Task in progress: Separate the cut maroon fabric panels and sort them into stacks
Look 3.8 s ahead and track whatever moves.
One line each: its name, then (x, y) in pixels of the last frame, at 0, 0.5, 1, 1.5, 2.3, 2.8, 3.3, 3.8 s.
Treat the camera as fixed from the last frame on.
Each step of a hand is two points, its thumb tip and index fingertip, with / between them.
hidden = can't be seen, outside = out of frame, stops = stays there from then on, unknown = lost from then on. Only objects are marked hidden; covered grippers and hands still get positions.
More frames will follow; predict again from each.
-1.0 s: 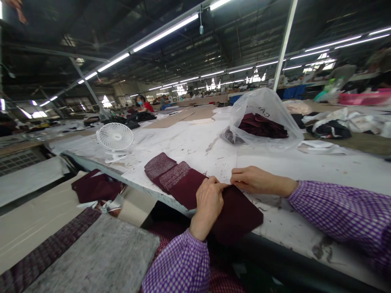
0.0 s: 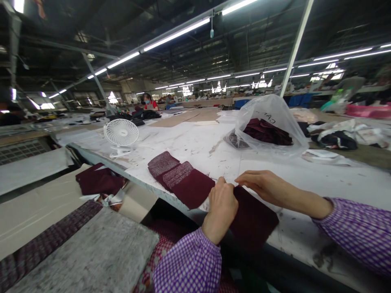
maroon fabric panel: (253, 218) (252, 220) (244, 221) (240, 224) (235, 223) (237, 224) (236, 231) (242, 227)
left hand: (228, 188)/(234, 189) (227, 193)/(232, 197) (220, 201)/(224, 203) (211, 199)/(213, 198) (212, 204)/(214, 209) (212, 204)/(214, 211) (209, 204)/(212, 204) (207, 210)/(201, 192)
right hand: (244, 181)/(236, 185) (244, 188)/(235, 191) (250, 192)/(232, 195) (249, 191)/(224, 195) (230, 203)/(219, 205) (241, 185)/(228, 190) (235, 203)/(216, 210) (227, 201)/(214, 198)

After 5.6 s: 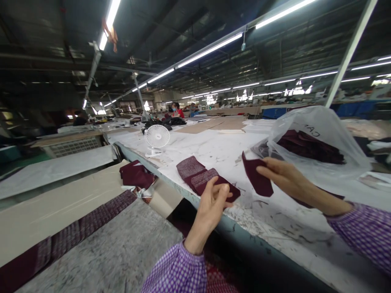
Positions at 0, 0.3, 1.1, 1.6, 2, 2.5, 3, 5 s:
maroon fabric panel: hidden (247, 207) (274, 244) (279, 244) (283, 245) stops
left hand: (224, 187)/(225, 183) (245, 210)/(239, 193) (250, 207)/(256, 207) (253, 205)/(250, 197) (260, 207)/(264, 210) (261, 205)/(264, 210) (262, 209)/(268, 210) (256, 212)/(259, 215)

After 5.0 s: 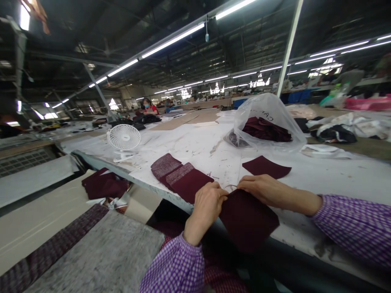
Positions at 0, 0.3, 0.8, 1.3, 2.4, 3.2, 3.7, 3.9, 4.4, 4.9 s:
maroon fabric panel: (249, 221) (250, 220) (247, 222) (246, 222) (247, 222) (248, 219) (260, 178) (263, 169) stops
maroon fabric panel: (190, 182) (190, 182) (190, 182) (190, 182) (190, 182) (190, 182) (190, 182) (190, 182) (191, 181) (196, 175)
left hand: (227, 196)/(231, 197) (224, 196)/(227, 199) (216, 199)/(220, 200) (205, 198)/(211, 204) (209, 199)/(212, 205) (206, 201)/(204, 191) (195, 200)/(199, 197) (192, 194)/(197, 193) (190, 189)/(194, 189) (186, 186)/(189, 188)
right hand: (247, 188)/(237, 192) (250, 191)/(234, 194) (251, 192)/(225, 195) (250, 188)/(225, 196) (247, 190)/(221, 199) (233, 195)/(223, 192) unknown

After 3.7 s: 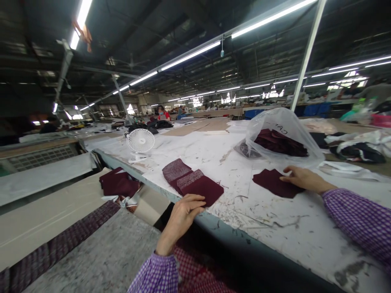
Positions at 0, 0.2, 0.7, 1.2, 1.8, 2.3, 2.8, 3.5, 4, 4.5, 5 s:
maroon fabric panel: (270, 192) (273, 183) stops
maroon fabric panel: (201, 187) (201, 187) (199, 188) (204, 183) (217, 216) (251, 233) (256, 230) (256, 233) (255, 232) (250, 233) (245, 236)
left hand: (203, 207)/(207, 204) (201, 201)/(205, 200) (198, 196)/(203, 196) (194, 192)/(197, 195) (215, 200)/(206, 186) (229, 201)/(228, 192) (238, 200)/(243, 202) (238, 202)/(243, 204) (232, 203)/(238, 206) (226, 206)/(230, 210) (214, 208)/(217, 208)

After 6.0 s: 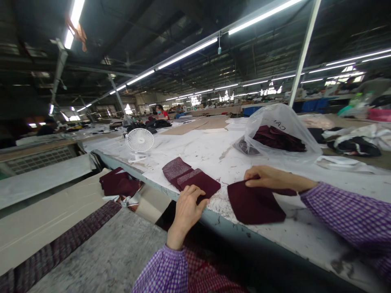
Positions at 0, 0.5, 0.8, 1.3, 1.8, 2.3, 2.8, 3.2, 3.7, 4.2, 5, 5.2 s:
maroon fabric panel: (255, 203) (276, 177) stops
maroon fabric panel: (199, 182) (197, 182) (196, 182) (193, 183) (196, 186) (191, 186) (204, 136) (205, 164) (236, 240) (252, 230) (258, 222) (257, 223)
left hand: (208, 200)/(206, 195) (199, 191)/(203, 195) (197, 189)/(202, 192) (156, 182)/(157, 186) (184, 184)/(183, 183) (194, 190)/(197, 188) (194, 189)/(196, 183) (183, 177)/(207, 181) (221, 218)/(225, 200) (236, 195)/(238, 191) (238, 195)/(242, 198) (238, 196)/(243, 198)
right hand: (247, 183)/(250, 187) (266, 168)/(263, 161) (221, 178)/(219, 181) (202, 189)/(204, 184) (202, 189)/(203, 184) (174, 181)/(175, 180) (209, 127)/(210, 128) (208, 163)/(208, 169) (231, 197)/(221, 186) (244, 199)/(235, 191) (249, 190)/(249, 194) (248, 191)/(250, 195)

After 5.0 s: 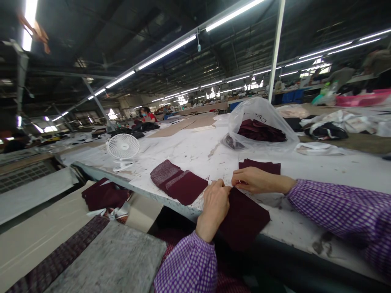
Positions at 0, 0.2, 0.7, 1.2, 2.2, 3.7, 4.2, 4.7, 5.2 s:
maroon fabric panel: (244, 217) (243, 218) (242, 219) (237, 221) (226, 230) (246, 181) (246, 181) (246, 181) hidden
maroon fabric panel: (187, 186) (187, 186) (187, 186) (187, 186) (187, 186) (184, 183) (179, 183) (178, 182) (177, 189)
left hand: (227, 191)/(231, 193) (227, 192)/(231, 193) (227, 194)/(233, 196) (215, 198)/(221, 200) (205, 203)/(208, 208) (184, 190)/(189, 193) (137, 194)/(138, 197) (182, 188)/(182, 187) (186, 190)/(188, 187)
right hand: (236, 185)/(237, 189) (236, 185)/(238, 189) (244, 185)/(237, 187) (239, 189)/(229, 194) (236, 190)/(214, 201) unknown

